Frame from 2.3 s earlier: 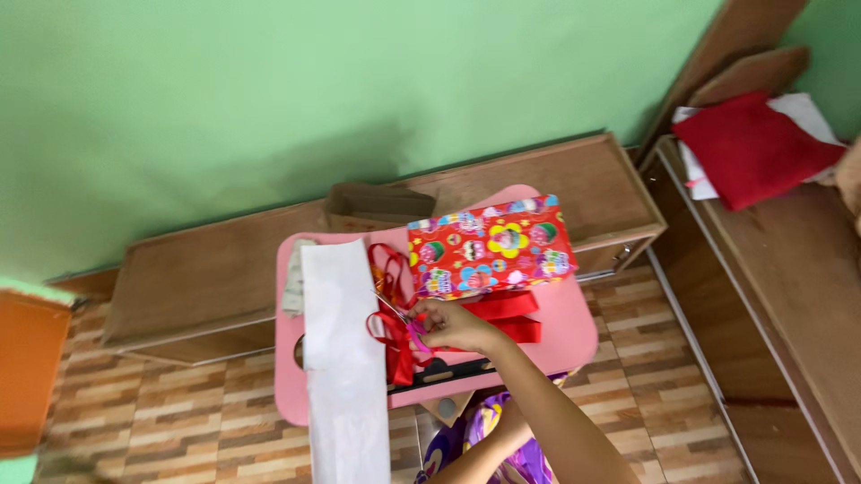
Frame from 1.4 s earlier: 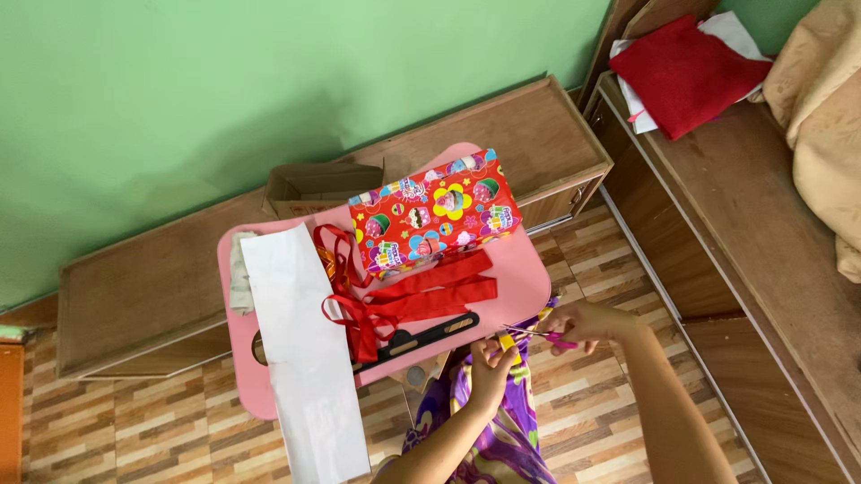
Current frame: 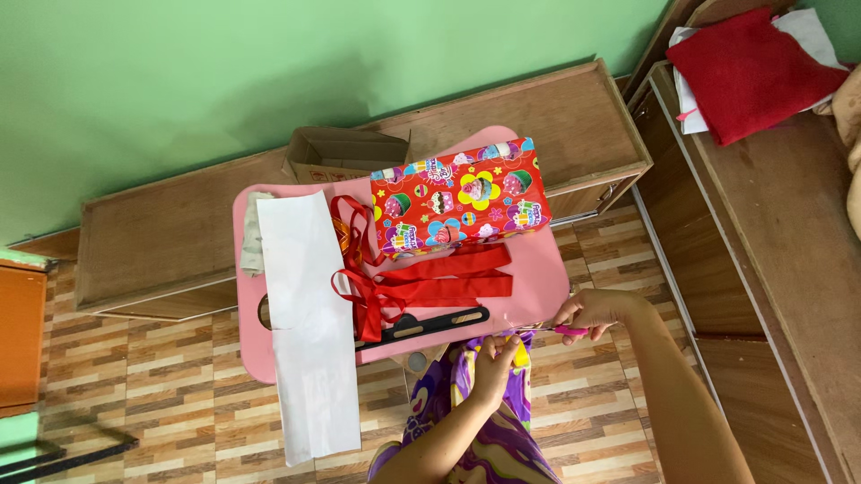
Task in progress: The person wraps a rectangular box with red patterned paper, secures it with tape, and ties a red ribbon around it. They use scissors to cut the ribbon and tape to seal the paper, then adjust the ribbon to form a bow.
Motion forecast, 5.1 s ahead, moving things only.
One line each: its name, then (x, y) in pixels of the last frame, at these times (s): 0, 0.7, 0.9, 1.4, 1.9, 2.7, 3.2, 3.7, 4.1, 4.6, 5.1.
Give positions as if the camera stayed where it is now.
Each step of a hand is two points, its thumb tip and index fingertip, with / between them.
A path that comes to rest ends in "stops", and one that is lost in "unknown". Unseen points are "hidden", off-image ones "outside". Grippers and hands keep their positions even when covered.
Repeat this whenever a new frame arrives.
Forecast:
pink-handled scissors: (560, 329) (557, 330) (552, 315) (536, 309) (532, 298) (510, 319) (506, 323) (509, 308) (529, 299) (571, 348) (559, 342)
yellow tape roll: (519, 355) (524, 358) (530, 358) (522, 347) (516, 359) (519, 378) stops
left hand: (516, 341)/(513, 346) (530, 369)/(527, 349) (535, 372)/(533, 348) (527, 358)/(526, 340) (517, 340)/(517, 347) (522, 362)/(524, 361) stops
right hand: (566, 342)/(554, 329) (555, 354)/(551, 329) (539, 330)/(536, 320) (524, 324)/(527, 304) (523, 307)/(533, 287) (522, 327)/(512, 307) (522, 328)/(511, 309) (522, 323)/(518, 295) (525, 315)/(539, 290) (574, 376)/(575, 358) (568, 369)/(562, 348)

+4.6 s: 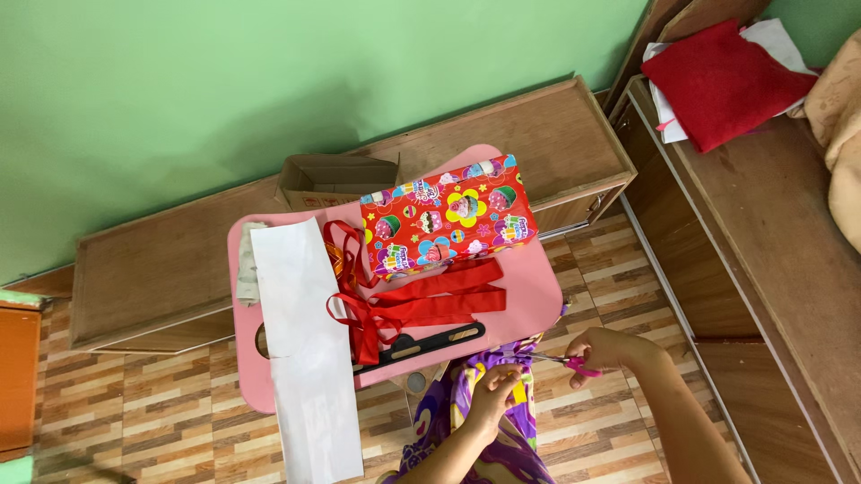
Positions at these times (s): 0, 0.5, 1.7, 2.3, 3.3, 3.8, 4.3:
pink-handled scissors: (568, 362) (555, 355) (566, 343) (536, 325) (532, 321) (536, 319) (528, 321)
yellow tape roll: (518, 393) (518, 392) (523, 392) (534, 359) (531, 353) (535, 372) (537, 387)
left hand: (518, 375)/(521, 372) (519, 375)/(522, 372) (528, 380)/(531, 373) (543, 375)/(538, 347) (532, 342)/(532, 333) (533, 346)/(530, 359) (534, 371)/(534, 367)
right hand: (572, 390)/(573, 371) (566, 383)/(559, 362) (563, 374)/(555, 347) (534, 339)/(535, 315) (544, 331)/(537, 306) (548, 330)/(542, 307) (530, 332)/(528, 313)

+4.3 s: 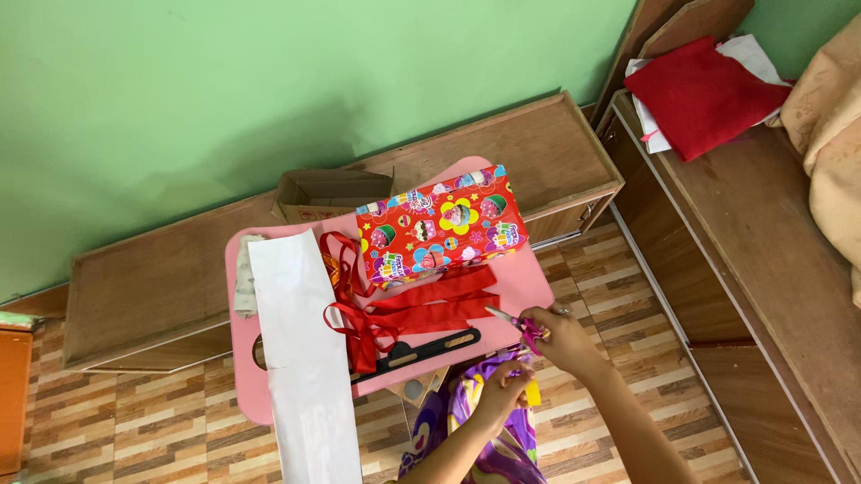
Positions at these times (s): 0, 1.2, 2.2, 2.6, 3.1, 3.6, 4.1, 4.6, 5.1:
pink-handled scissors: (522, 325) (505, 338) (518, 312) (566, 358) (564, 361) (561, 359) (569, 353) (538, 338) (534, 329)
yellow tape roll: (533, 393) (524, 387) (524, 387) (524, 386) (524, 386) (523, 386) (527, 390) (542, 377) (537, 354)
left hand: (530, 376)/(530, 372) (521, 368)/(524, 370) (521, 369)/(523, 369) (521, 371)/(523, 370) (522, 371)/(524, 369) (522, 370)/(524, 370) (529, 373)/(531, 372) (531, 358)/(545, 358) (543, 359)/(540, 338)
right hand: (524, 337)/(522, 318) (524, 343)/(510, 324) (513, 328)/(526, 294) (563, 381)/(561, 365) (573, 388)/(568, 368) (570, 385)/(563, 366) (573, 384)/(564, 358) (540, 354)/(537, 331) (542, 341)/(535, 319)

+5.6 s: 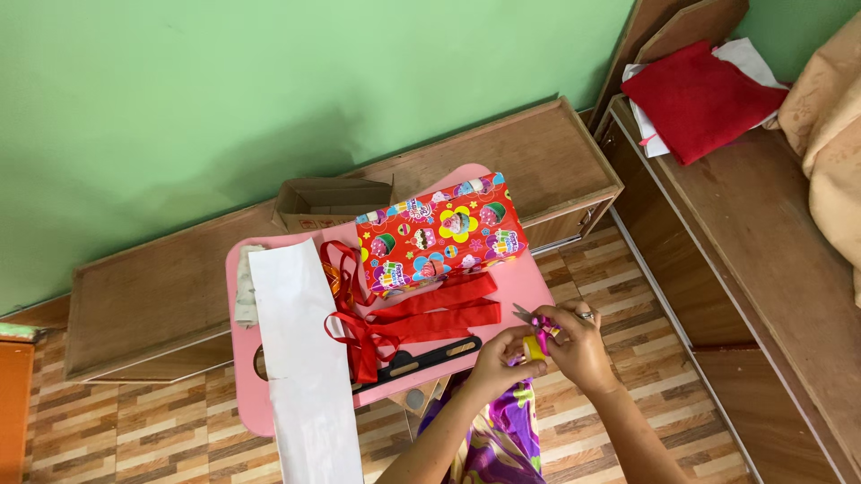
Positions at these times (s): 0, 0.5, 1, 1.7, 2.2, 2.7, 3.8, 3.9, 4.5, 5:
pink-handled scissors: (538, 324) (540, 325) (540, 325) (521, 329) (515, 336) (524, 321) (579, 368) (576, 368) (575, 366) (586, 362)
yellow tape roll: (534, 348) (535, 350) (535, 372) (542, 395) stops
left hand: (542, 368)/(535, 332) (541, 354)/(536, 331) (537, 355)/(535, 360) (537, 374)/(540, 377) (535, 375)/(539, 380) (534, 377)/(535, 378) (533, 379)/(535, 375) (533, 379)/(535, 374) (534, 381)/(534, 376) (538, 386)/(537, 379)
right hand: (541, 336)/(538, 314) (549, 332)/(543, 310) (549, 333)/(543, 312) (529, 340)/(522, 323) (528, 347)/(517, 328) (528, 334)/(530, 308) (585, 394)/(582, 376) (583, 395)/(579, 376) (580, 394)/(577, 372) (593, 394)/(584, 366)

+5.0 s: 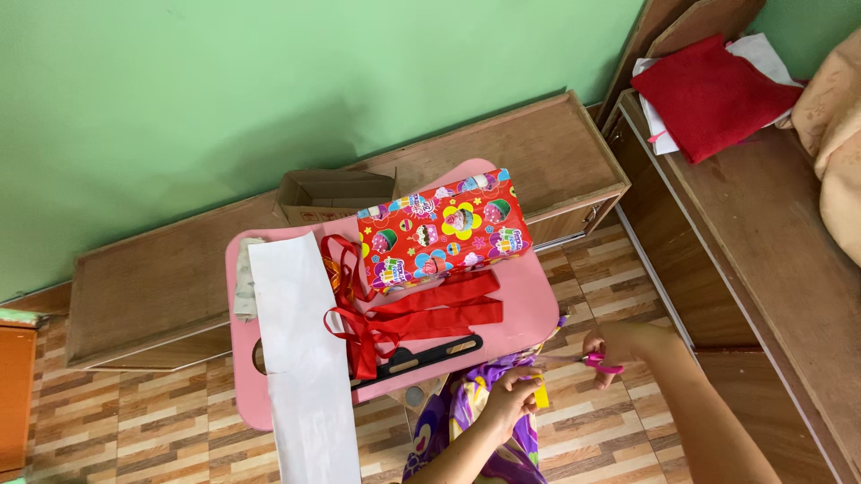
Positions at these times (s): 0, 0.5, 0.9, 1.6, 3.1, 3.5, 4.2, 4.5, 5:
pink-handled scissors: (589, 360) (532, 324) (452, 313) (333, 298) stops
yellow tape roll: (541, 395) (525, 367) (417, 330) (292, 331) (305, 330) stops
left hand: (539, 383)/(539, 375) (527, 364)/(527, 351) (418, 331)/(410, 313) (305, 323)/(277, 313) (369, 274)/(352, 246) (438, 261)/(428, 228) (533, 311)/(537, 302) (531, 316)/(535, 312) (530, 308)/(536, 303)
right hand: (596, 393)/(587, 364) (534, 352)/(544, 314) (449, 331)/(464, 319) (325, 314)/(332, 303) (400, 267)/(402, 244) (489, 264)/(500, 241) (536, 334)/(547, 342) (532, 343)/(541, 349) (534, 333)/(540, 328)

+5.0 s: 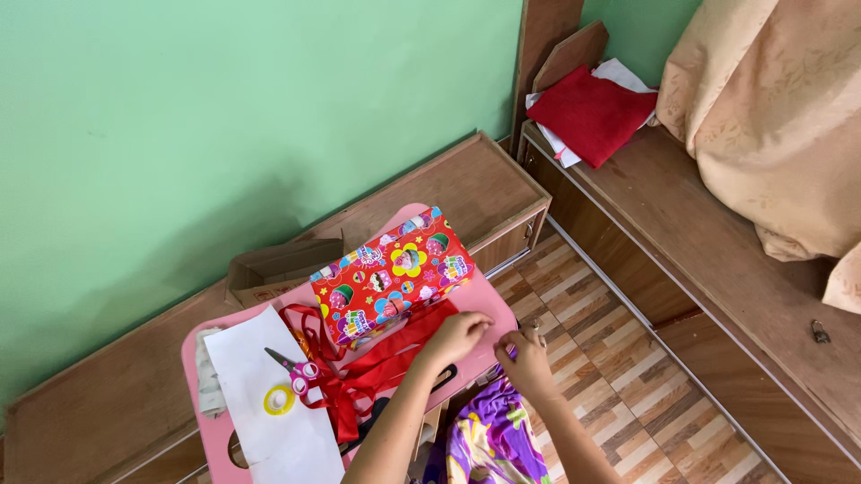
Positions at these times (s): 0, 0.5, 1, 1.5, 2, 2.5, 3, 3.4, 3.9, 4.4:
strip of clear tape: (494, 335) (477, 321) (454, 308) (415, 301) (330, 295) (319, 283) stops
left hand: (487, 326)/(492, 321) (474, 318)/(470, 316) (448, 309)/(446, 304) (404, 307)/(401, 301) (321, 300)/(300, 287) (314, 290)/(293, 280) (318, 288)/(296, 280) stops
right hand: (497, 349)/(502, 343) (482, 335)/(490, 321) (460, 320)/(471, 301) (425, 305)/(430, 300) (342, 291)/(347, 287) (336, 280)/(345, 273) (340, 282)/(347, 277) (339, 283)/(347, 279) (337, 284)/(350, 277) (337, 281)/(349, 267)

